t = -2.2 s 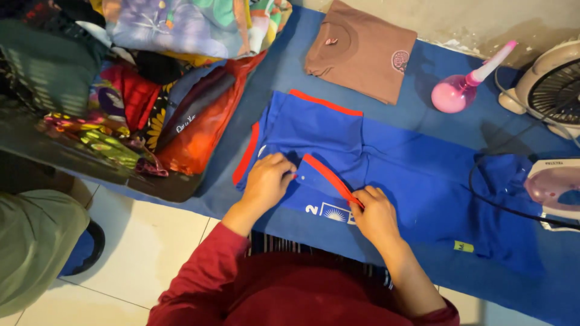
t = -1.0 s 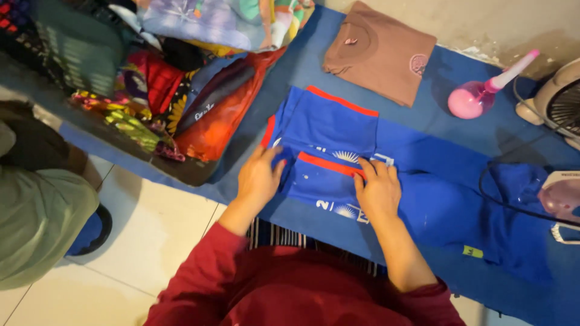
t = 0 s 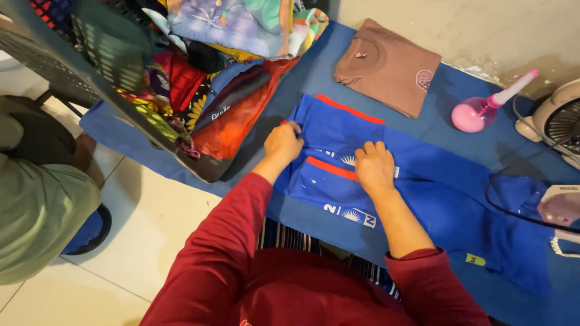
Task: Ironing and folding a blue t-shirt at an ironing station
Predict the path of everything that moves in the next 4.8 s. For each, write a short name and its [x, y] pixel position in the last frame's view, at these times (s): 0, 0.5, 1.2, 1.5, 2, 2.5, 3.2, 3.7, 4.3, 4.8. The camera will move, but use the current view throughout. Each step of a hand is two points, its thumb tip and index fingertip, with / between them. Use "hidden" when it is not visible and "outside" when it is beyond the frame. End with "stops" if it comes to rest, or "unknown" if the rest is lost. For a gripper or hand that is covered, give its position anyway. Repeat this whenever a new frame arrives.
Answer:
blue t-shirt with red trim: [410, 188] [409, 190] [409, 192] [415, 192] [416, 194] [419, 192] [408, 189] [406, 193] [419, 178] [409, 180]
left hand: [300, 140]/[298, 132] [303, 136]/[307, 116] [288, 169]/[280, 155] [290, 172]/[287, 143] [297, 178]/[304, 155] [288, 157]/[292, 138] [320, 177]/[326, 160] [303, 115]/[291, 104] [318, 108]/[315, 99] [304, 169]/[303, 172]
right hand: [358, 159]/[360, 156] [353, 170]/[348, 162] [416, 206]/[406, 199] [368, 183]/[375, 168] [374, 190]/[377, 168] [374, 190]/[367, 179] [342, 163]/[356, 163] [387, 144]/[390, 132] [394, 127]/[393, 120] [378, 193]/[372, 183]

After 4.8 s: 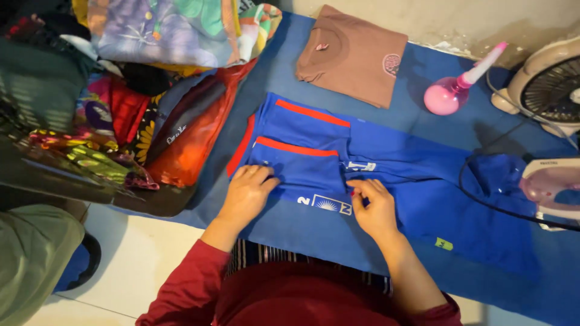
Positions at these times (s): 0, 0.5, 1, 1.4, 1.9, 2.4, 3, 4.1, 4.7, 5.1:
blue t-shirt with red trim: [385, 178] [385, 174] [379, 176] [380, 180] [373, 179] [373, 180] [379, 182] [378, 185] [382, 184] [378, 185]
left hand: [275, 182]/[275, 185] [348, 209]/[358, 194] [346, 206]/[341, 206] [355, 192]/[367, 180] [359, 180]/[368, 167] [371, 174]/[375, 168] [386, 180]/[384, 174] [366, 184]/[368, 183] [377, 193]/[377, 192] [369, 199]/[373, 184]
right hand: [356, 194]/[348, 185] [422, 206]/[418, 191] [483, 255]/[475, 249] [547, 224]/outside [552, 184]/[561, 190] [461, 186]/[482, 181] [513, 224]/[535, 212] [458, 215]/[447, 201] [378, 171]/[377, 167] [380, 164]/[381, 166]

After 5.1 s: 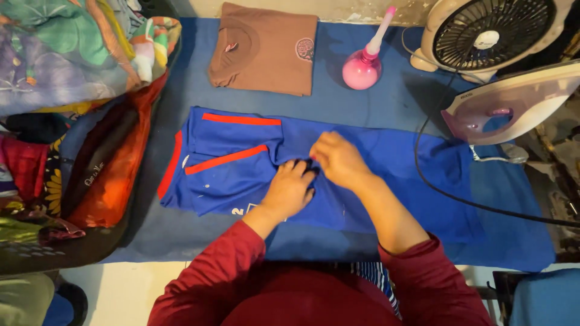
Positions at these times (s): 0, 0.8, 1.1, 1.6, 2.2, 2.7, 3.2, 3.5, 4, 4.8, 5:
blue t-shirt with red trim: [317, 175] [324, 178] [318, 176] [329, 178] [316, 178] stops
white and purple clothes iron: [507, 109] [507, 109] [507, 109] [507, 109] [529, 99] [454, 151] [388, 162] [387, 166] [433, 171] [443, 168] [448, 174]
left hand: [313, 190]/[313, 175] [310, 179]/[317, 164] [357, 181]/[357, 162] [399, 184]/[401, 158] [379, 177]/[383, 159] [371, 174]/[368, 147] [319, 160]/[326, 142] [328, 168]/[319, 137] [328, 170]/[316, 138] [319, 173]/[310, 143] [320, 173]/[312, 142]
right hand: [312, 154]/[314, 156] [449, 171]/[459, 159] [463, 161]/[465, 164] [493, 160]/[504, 157] [528, 119]/[553, 102] [481, 152]/[475, 130] [397, 157]/[388, 137] [391, 160]/[384, 141] [434, 161]/[432, 145] [440, 154]/[444, 144] [449, 164]/[447, 147]

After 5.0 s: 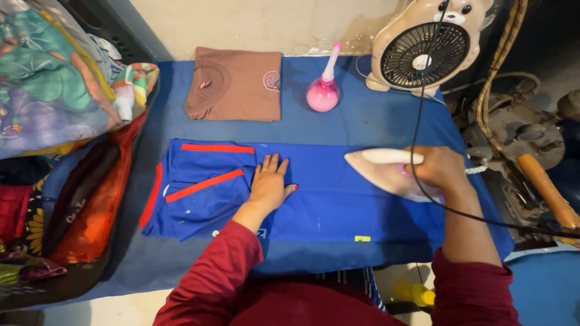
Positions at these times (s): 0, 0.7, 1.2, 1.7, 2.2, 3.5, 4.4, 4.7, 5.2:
white and purple clothes iron: [397, 172] [294, 174] [280, 156] [268, 154] [232, 164] [252, 144] [228, 193] [215, 196] [211, 214]
left hand: [295, 187]/[286, 160] [225, 179]/[225, 163] [251, 178]/[250, 169] [230, 179]/[232, 180] [212, 190]/[176, 168] [230, 182]/[223, 172] [186, 214]/[171, 202] [176, 214]/[163, 206] [154, 214]/[147, 206]
right hand: [406, 166]/[404, 152] [306, 167]/[305, 130] [289, 147]/[285, 128] [275, 142]/[267, 126] [226, 157]/[217, 143] [264, 133]/[263, 116] [236, 189]/[229, 174] [214, 197]/[207, 180] [207, 215]/[200, 201]

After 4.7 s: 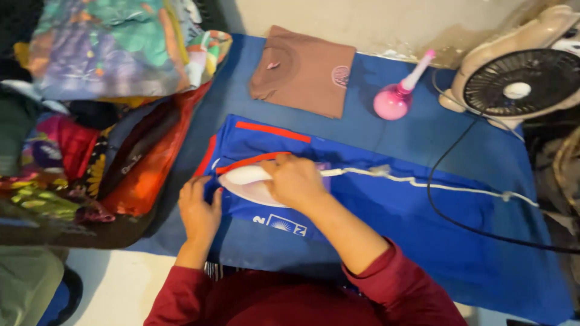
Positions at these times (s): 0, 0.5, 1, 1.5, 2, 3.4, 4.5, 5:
white and purple clothes iron: [267, 183] [258, 200] [326, 225] [379, 244] [420, 255] [479, 198] [474, 140] [477, 146]
left hand: [220, 190]/[210, 179] [203, 186]/[199, 177] [281, 197]/[285, 173] [294, 210]/[295, 178] [320, 229]/[325, 196] [368, 219]/[376, 198] stops
right hand: [265, 183]/[262, 165] [254, 200]/[250, 184] [324, 229]/[321, 209] [387, 248]/[385, 225] [431, 261]/[434, 235] [492, 188]/[505, 176] [481, 154]/[496, 132] [463, 225]/[484, 236]

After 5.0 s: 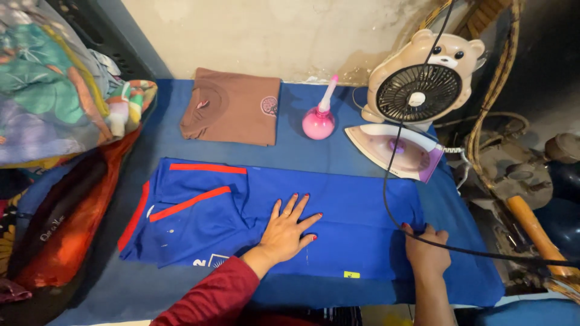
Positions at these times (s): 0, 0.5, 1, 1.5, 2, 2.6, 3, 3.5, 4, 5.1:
blue t-shirt with red trim: [276, 219] [272, 219] [250, 218] [237, 217] [238, 218] [238, 221] [201, 211] [198, 218] [204, 218] [242, 218]
left hand: [316, 236]/[321, 215] [316, 236]/[321, 215] [306, 198]/[311, 195] [296, 200]/[292, 183] [285, 209]/[275, 182] [292, 252]/[287, 224] [205, 184]/[212, 173] [184, 209]/[182, 175] [185, 203]/[169, 189] [204, 221]/[199, 206]
right hand: [405, 226]/[426, 233] [399, 223]/[408, 215] [334, 209]/[341, 196] [322, 211]/[319, 199] [303, 243]/[309, 211] [332, 234]/[345, 210] [199, 237]/[193, 205] [244, 246]/[234, 229] [252, 223]/[257, 199] [284, 213]/[282, 191]

